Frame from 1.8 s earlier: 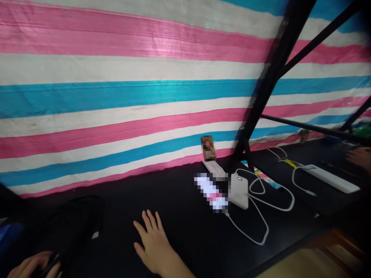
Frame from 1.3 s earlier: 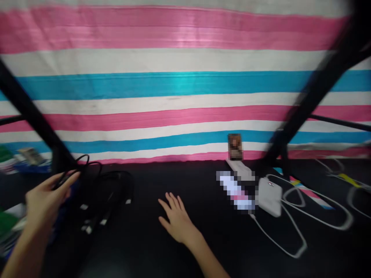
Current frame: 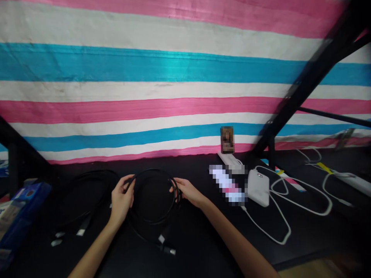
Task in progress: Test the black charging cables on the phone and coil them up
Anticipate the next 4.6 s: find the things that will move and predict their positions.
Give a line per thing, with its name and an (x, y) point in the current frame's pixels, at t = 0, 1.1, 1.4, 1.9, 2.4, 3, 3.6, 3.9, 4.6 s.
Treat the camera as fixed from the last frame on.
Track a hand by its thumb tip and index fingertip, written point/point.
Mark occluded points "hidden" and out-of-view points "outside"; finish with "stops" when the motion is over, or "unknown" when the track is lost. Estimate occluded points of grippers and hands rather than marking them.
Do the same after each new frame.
black charging cable: (154, 198) (153, 196) (156, 199) (152, 201) (156, 185) (161, 195) (164, 207) (167, 187) (161, 195)
left hand: (136, 180)/(134, 176) (115, 183)/(118, 184) (133, 187)/(134, 182) (127, 181)/(133, 176) (60, 188)/(79, 181) (122, 179)/(131, 175) (148, 195)/(144, 178) (151, 188)/(149, 182) (148, 181)/(147, 176)
right hand: (173, 180)/(168, 180) (183, 178)/(181, 173) (181, 176)/(178, 177) (175, 179)/(172, 174) (205, 162)/(201, 158) (190, 168)/(183, 165) (174, 191)/(173, 182) (184, 176)/(185, 168) (178, 186)/(177, 185)

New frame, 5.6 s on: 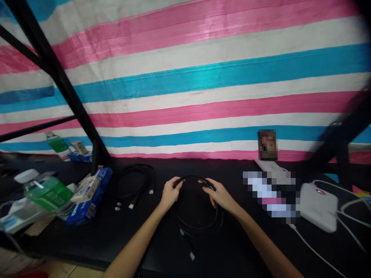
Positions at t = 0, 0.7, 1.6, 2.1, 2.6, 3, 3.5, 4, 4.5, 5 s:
black charging cable: (197, 204) (187, 183) (193, 172) (188, 177) (191, 183) (193, 192) (190, 197) (191, 200) (186, 196) (188, 196)
left hand: (185, 181)/(185, 181) (171, 173)/(172, 176) (185, 181)/(183, 174) (184, 181)/(177, 174) (183, 183)/(180, 178) (184, 183)/(181, 178) (180, 182)/(176, 176) (180, 184)/(178, 179) (174, 175)/(174, 177) (172, 175)/(171, 174)
right hand: (203, 187)/(199, 182) (197, 190)/(197, 189) (198, 187)/(200, 187) (197, 191)/(200, 189) (203, 182)/(201, 186) (209, 181)/(210, 174) (204, 185)/(202, 175) (205, 188)/(200, 179) (209, 178)/(200, 182) (208, 177)/(200, 180)

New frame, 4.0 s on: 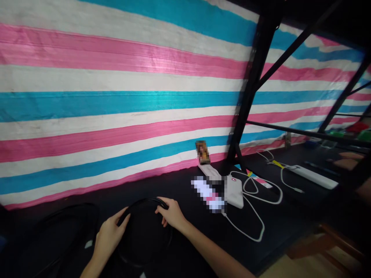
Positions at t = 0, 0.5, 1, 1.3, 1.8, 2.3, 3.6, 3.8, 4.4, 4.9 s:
black charging cable: (145, 230) (138, 227) (140, 227) (140, 212) (143, 208) (145, 196) (149, 184) (151, 183) (143, 212) (147, 220)
left hand: (131, 215)/(129, 208) (120, 207)/(123, 208) (119, 208)/(120, 206) (87, 209)/(91, 209) (76, 211)/(80, 214) (42, 221)/(49, 224) (10, 224)/(24, 229) (19, 223)/(32, 228) (115, 206)/(118, 202) (131, 211)/(125, 201)
right hand: (158, 208)/(154, 200) (160, 197)/(152, 204) (159, 196)/(152, 202) (165, 190)/(160, 190) (179, 183)/(173, 176) (196, 174)/(193, 164) (215, 168)/(210, 170) (211, 168)/(206, 169) (166, 188)/(158, 189) (159, 196)/(155, 190)

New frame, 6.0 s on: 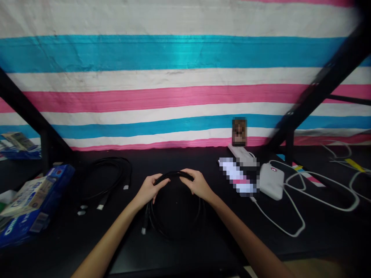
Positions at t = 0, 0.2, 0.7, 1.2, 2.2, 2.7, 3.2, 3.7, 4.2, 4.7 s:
black charging cable: (175, 204) (169, 187) (166, 173) (176, 168) (168, 182) (168, 184) (173, 190) (175, 197) (178, 181) (167, 169)
left hand: (170, 179)/(169, 182) (156, 168)/(158, 172) (147, 166)/(149, 170) (164, 172)/(168, 173) (157, 169)/(153, 168) (156, 169)/(156, 168) (163, 174)/(162, 169) (167, 179)/(165, 175) (169, 179)/(170, 176) (159, 171)/(158, 172)
right hand: (182, 177)/(178, 175) (180, 175)/(175, 170) (175, 183)/(168, 182) (191, 169)/(186, 164) (186, 182)/(177, 172) (183, 178)/(181, 169) (186, 170)/(185, 162) (183, 178)/(183, 175) (193, 164)/(199, 173) (180, 175)/(181, 179)

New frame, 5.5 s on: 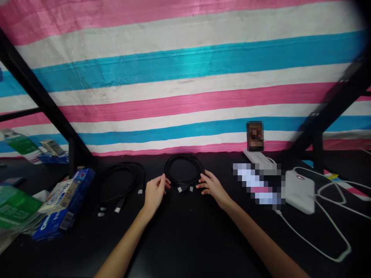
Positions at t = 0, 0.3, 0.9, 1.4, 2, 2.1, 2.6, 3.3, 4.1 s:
left hand: (165, 175)/(170, 184) (168, 176)/(169, 182) (181, 187)/(182, 185) (183, 192)/(187, 181) (181, 194)/(188, 182) (182, 195)/(189, 182) (173, 183)/(168, 172) (155, 175)/(151, 165) (138, 176)/(133, 177)
right hand: (200, 174)/(201, 171) (204, 173)/(206, 167) (190, 189)/(189, 182) (191, 186)/(192, 180) (192, 190)/(194, 185) (193, 187)/(195, 185) (205, 174)/(207, 166) (190, 200)/(187, 179) (195, 185)/(191, 176)

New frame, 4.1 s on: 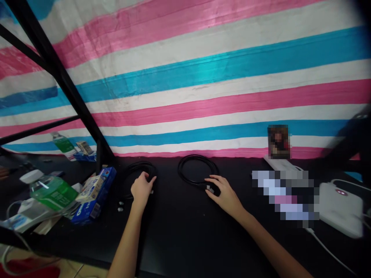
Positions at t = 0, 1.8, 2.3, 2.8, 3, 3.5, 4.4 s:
black charging cable: (138, 179) (204, 213) (200, 211) (197, 201) (197, 201) (194, 190) (197, 196)
left hand: (154, 177)/(149, 177) (224, 233)/(223, 215) (191, 185)/(191, 184) (177, 176)/(173, 173) (176, 175)/(173, 173) (151, 170)/(151, 172) (163, 170)/(167, 173)
right hand: (209, 190)/(205, 181) (212, 184)/(198, 187) (209, 186)/(197, 192) (215, 182)/(205, 182) (215, 182)/(206, 183) (221, 176)/(214, 180) (217, 181)/(214, 179)

